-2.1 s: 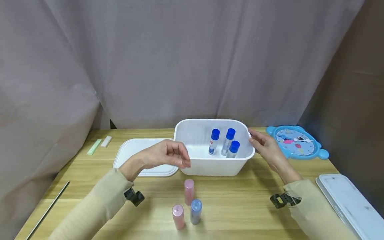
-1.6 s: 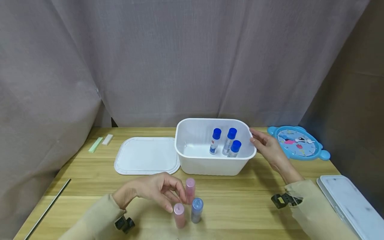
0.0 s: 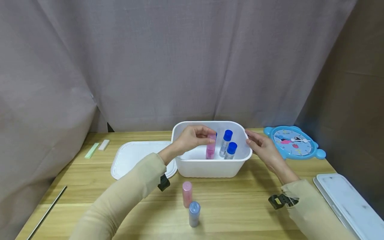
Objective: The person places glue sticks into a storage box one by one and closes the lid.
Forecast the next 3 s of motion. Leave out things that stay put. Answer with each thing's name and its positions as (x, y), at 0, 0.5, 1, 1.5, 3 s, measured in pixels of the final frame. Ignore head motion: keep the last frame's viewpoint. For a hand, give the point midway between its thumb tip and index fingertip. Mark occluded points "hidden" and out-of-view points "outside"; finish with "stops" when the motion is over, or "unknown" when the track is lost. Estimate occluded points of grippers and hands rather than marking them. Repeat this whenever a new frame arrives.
pink glue stick: (187, 194) (187, 194) (187, 194) (187, 194) (197, 141)
left hand: (220, 137) (224, 146) (221, 142) (194, 180) (205, 129)

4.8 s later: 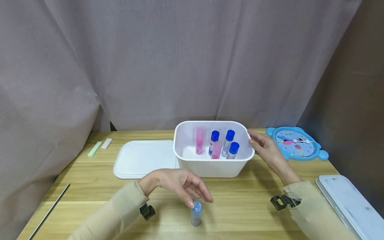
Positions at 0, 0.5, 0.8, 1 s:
light blue glue stick: (196, 213) (197, 213) (195, 189) (192, 150)
left hand: (207, 200) (206, 207) (206, 176) (199, 134)

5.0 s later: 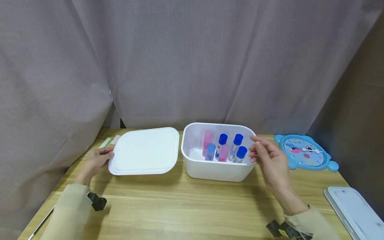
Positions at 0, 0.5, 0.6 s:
left hand: (123, 151) (119, 141) unknown
right hand: (258, 140) (195, 150) unknown

